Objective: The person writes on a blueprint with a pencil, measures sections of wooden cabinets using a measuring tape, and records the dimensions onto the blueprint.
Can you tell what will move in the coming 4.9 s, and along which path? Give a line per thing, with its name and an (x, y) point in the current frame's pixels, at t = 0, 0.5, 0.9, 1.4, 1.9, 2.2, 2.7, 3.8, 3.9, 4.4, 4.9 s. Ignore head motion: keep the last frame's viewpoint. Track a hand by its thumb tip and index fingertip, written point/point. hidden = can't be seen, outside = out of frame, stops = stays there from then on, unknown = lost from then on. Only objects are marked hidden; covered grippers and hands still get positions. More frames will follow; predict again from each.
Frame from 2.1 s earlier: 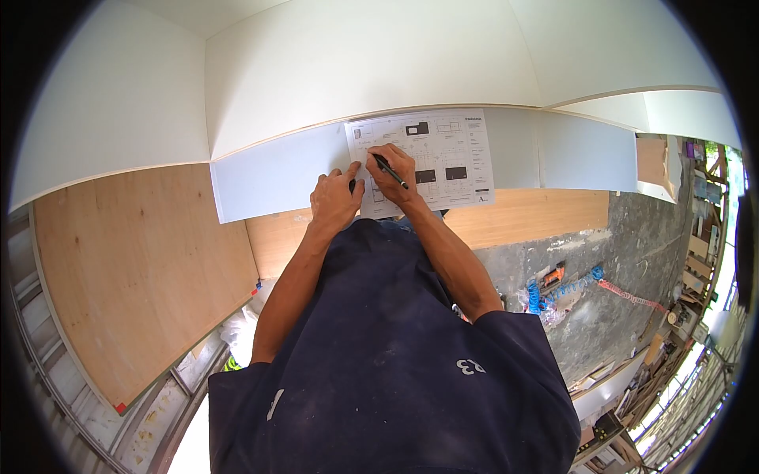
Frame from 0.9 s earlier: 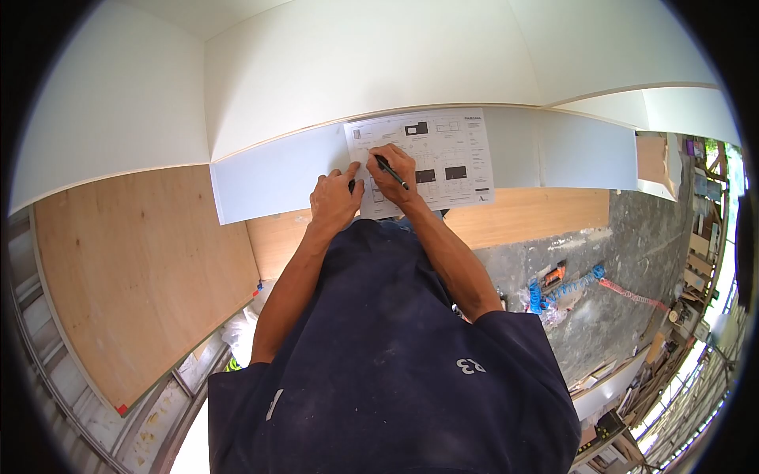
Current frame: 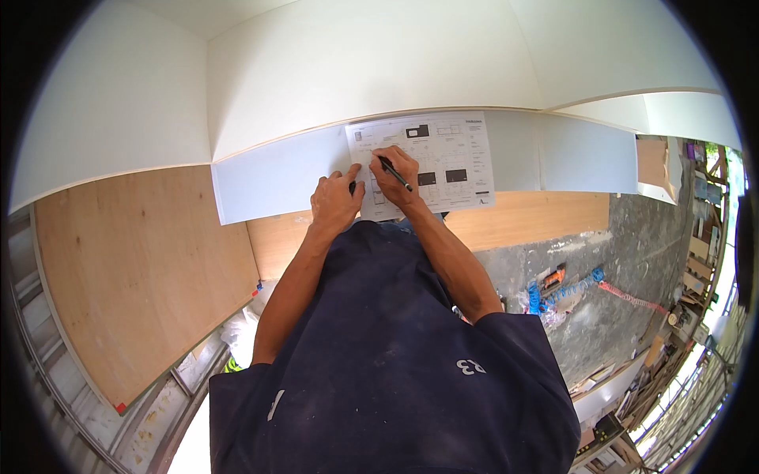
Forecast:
black measuring tape with yellow blade: (352, 187) (352, 188) (352, 187) (368, 207) (554, 248) (591, 265) (577, 218) (651, 146) (655, 153) (651, 165) (652, 164)
black pencil: (394, 172) (394, 173) (411, 167) (480, 214) (577, 248) (602, 264) (581, 239) (533, 180) stops
left hand: (362, 185)/(357, 167) (362, 185)/(358, 167) (362, 184)/(358, 167) (389, 206)/(377, 184) (559, 260)/(559, 235) (588, 275)/(594, 255) (588, 227)/(590, 218) (634, 200)/(636, 197) (636, 200)/(639, 197) (637, 198)/(641, 194) (638, 195)/(641, 190)
right hand: (375, 158)/(376, 154) (377, 158)/(379, 154) (386, 151)/(387, 148) (459, 202)/(448, 198) (566, 259)/(565, 248) (597, 275)/(593, 269) (575, 236)/(573, 235) (530, 175)/(527, 177) stops

